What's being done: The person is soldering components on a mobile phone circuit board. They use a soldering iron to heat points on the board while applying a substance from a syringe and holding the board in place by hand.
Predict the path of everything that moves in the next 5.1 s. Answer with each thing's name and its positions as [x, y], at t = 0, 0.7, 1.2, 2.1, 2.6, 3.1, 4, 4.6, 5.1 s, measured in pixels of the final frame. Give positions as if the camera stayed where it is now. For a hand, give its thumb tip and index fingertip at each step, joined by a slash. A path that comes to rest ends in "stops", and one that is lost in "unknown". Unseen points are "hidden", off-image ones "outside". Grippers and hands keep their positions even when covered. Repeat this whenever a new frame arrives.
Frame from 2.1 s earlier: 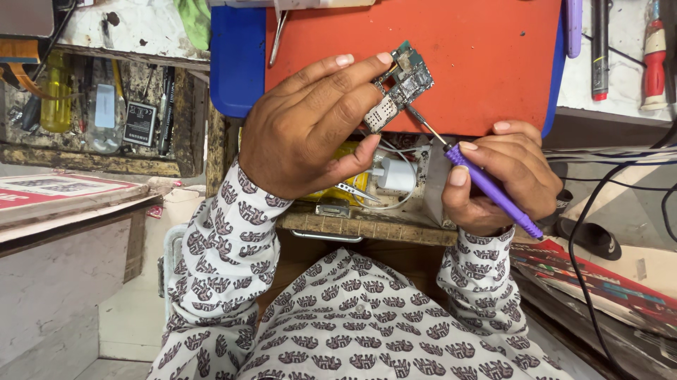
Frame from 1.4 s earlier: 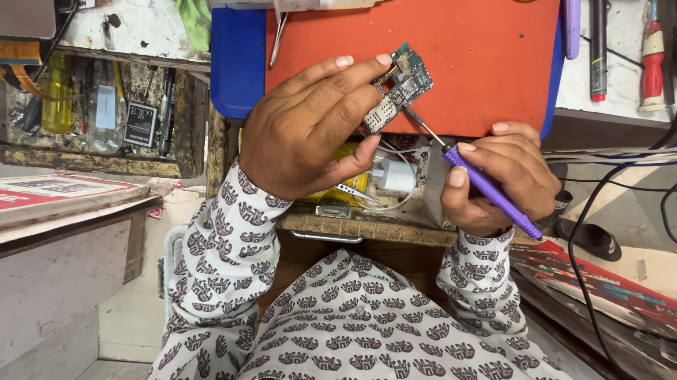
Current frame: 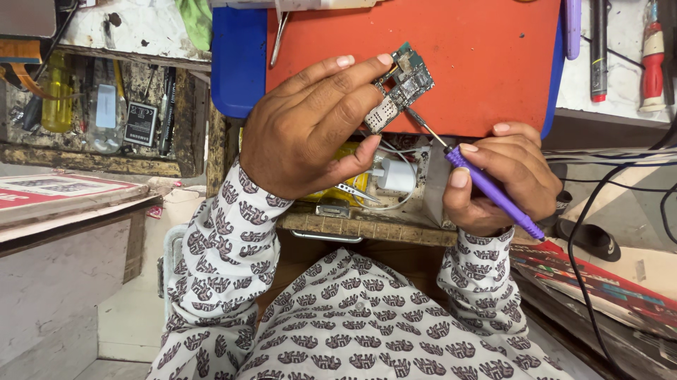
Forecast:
right hand: [461, 161]/[471, 148] [462, 161]/[471, 147] [463, 162]/[473, 150] [466, 162]/[477, 149] [461, 161]/[470, 150] [465, 162]/[474, 149] [464, 161]/[473, 148] [465, 163]/[474, 150] [475, 172]/[492, 153]

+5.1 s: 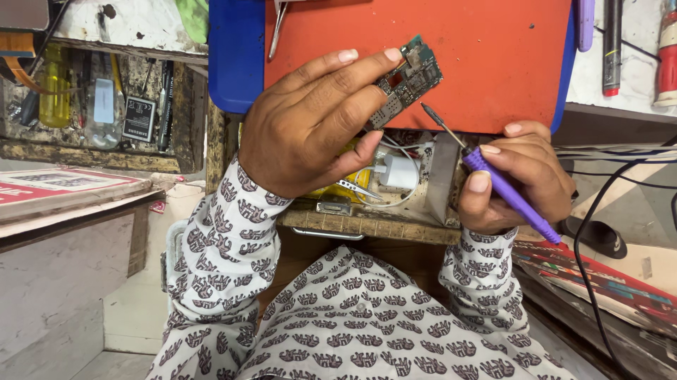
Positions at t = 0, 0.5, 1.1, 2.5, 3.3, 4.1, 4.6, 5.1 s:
phone circuit board: [407, 80] [396, 95] [405, 86] [422, 59] [440, 78] [453, 71] [450, 68] [447, 69]
purple soldering iron: [498, 183] [544, 172] outside outside [595, 155] [585, 153] [574, 147] [570, 148]
left hand: [367, 124]/[370, 99] [382, 129]/[382, 63] [381, 115]/[382, 63] [409, 94]/[399, 25] [414, 128]/[407, 20] [410, 124]/[415, 18] [396, 129]/[405, 28] [393, 132]/[403, 34]
right hand: [479, 169]/[496, 150] [520, 157]/[527, 140] outside outside [555, 143]/[563, 121] [548, 147]/[554, 124] [543, 144]/[545, 117] [537, 146]/[545, 119]

